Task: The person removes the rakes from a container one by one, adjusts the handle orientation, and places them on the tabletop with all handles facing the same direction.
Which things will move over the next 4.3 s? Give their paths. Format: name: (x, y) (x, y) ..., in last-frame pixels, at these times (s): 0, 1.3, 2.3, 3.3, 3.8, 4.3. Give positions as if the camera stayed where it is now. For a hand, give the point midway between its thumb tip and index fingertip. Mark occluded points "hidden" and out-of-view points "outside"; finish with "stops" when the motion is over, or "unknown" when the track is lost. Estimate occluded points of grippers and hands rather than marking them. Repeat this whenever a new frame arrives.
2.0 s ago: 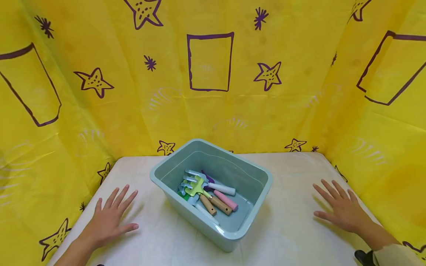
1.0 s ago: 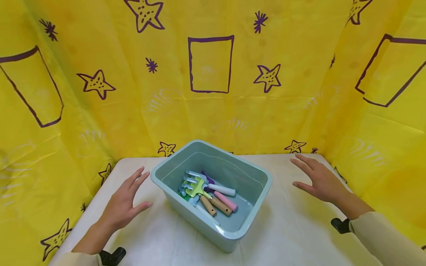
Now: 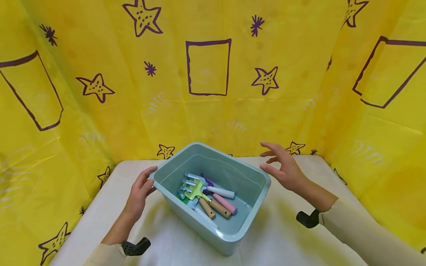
light blue hand rake: (208, 188) (208, 188) (208, 188) (208, 188) (204, 185) (204, 180)
right hand: (259, 156) (212, 146) (192, 166) (197, 193) (203, 192) (204, 186)

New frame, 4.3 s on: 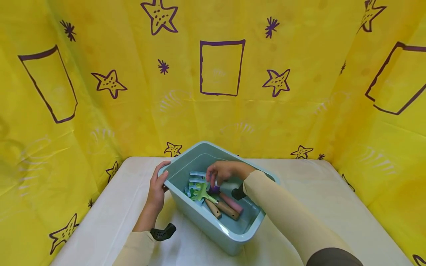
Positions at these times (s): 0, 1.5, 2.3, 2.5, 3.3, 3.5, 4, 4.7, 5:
light blue hand rake: (213, 179) (212, 168) (234, 153) (242, 148) (279, 166) (283, 174) (287, 188) (286, 193) (285, 193)
right hand: (212, 185) (209, 170) (231, 153) (241, 148) (278, 165) (283, 174) (288, 188) (287, 197) (288, 209)

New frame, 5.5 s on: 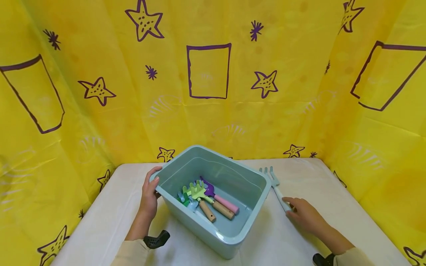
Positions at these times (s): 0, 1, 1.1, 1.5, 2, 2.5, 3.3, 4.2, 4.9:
light blue hand rake: (277, 191) (269, 176) stops
right hand: (283, 208) (273, 190) (273, 190) (276, 179) (268, 151) (243, 139) (205, 153) (196, 188) (201, 208)

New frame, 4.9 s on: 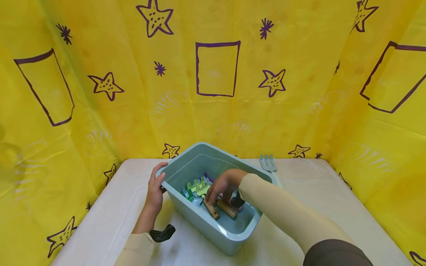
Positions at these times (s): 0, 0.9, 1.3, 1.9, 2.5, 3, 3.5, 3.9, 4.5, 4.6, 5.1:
green rake with wooden handle: (216, 200) (212, 186) (210, 182) (206, 175) (212, 161) (232, 151) (257, 154) (271, 163) (287, 178) (288, 180) (294, 185)
right hand: (206, 204) (207, 188) (207, 185) (205, 180) (211, 165) (231, 154) (257, 157) (272, 166) (288, 183) (289, 184) (297, 188)

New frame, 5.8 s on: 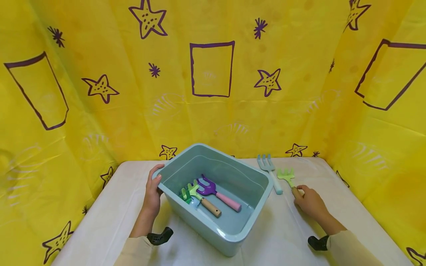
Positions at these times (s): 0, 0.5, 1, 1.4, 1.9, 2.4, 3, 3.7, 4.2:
green rake with wooden handle: (293, 187) (293, 187) (290, 180) (288, 173) (287, 171) (283, 171) stops
right hand: (297, 195) (301, 204) (299, 195) (297, 185) (295, 184) (292, 166) (272, 148) (229, 135) (208, 148)

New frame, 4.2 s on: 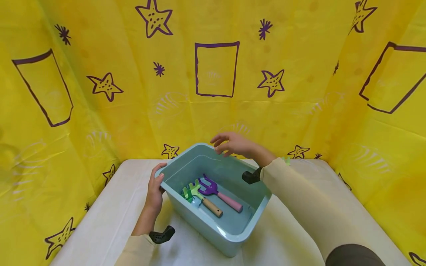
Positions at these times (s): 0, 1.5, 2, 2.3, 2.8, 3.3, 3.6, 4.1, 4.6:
purple rake with pink handle: (218, 194) (218, 194) (218, 194) (217, 191) (215, 184) (212, 179) (212, 174) (217, 161) (230, 152)
right hand: (211, 147) (210, 198) (212, 201) (212, 196) (213, 187) (210, 182) (207, 176) (215, 164) (229, 154)

